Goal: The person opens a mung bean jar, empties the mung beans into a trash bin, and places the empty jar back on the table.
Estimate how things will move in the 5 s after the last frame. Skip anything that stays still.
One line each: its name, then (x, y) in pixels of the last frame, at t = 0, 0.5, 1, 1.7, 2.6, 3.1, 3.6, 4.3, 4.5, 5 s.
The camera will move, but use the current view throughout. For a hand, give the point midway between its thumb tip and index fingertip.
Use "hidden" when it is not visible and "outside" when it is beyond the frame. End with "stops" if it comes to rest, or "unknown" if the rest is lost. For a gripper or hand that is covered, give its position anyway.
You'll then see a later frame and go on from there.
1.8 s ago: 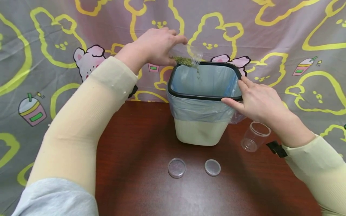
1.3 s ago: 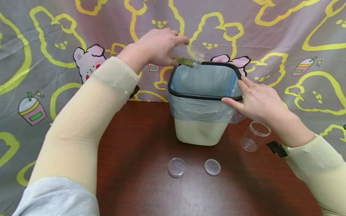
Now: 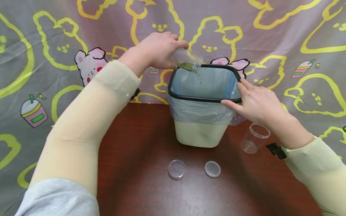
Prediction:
left hand: (181, 56) (181, 53) (181, 52) (180, 49) (181, 52) (181, 48) stops

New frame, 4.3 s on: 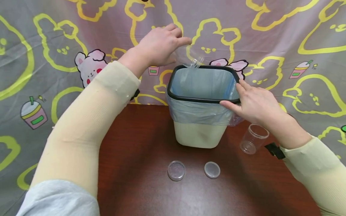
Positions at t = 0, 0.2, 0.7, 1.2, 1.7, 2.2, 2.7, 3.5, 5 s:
clear plastic mung bean jar: (188, 55) (185, 60) (184, 60) (183, 60) (179, 53) (169, 40) (157, 45) (138, 92) (147, 128)
left hand: (181, 49) (181, 52) (180, 50) (180, 54) (175, 52) (169, 49) (158, 51) (141, 92) (148, 129)

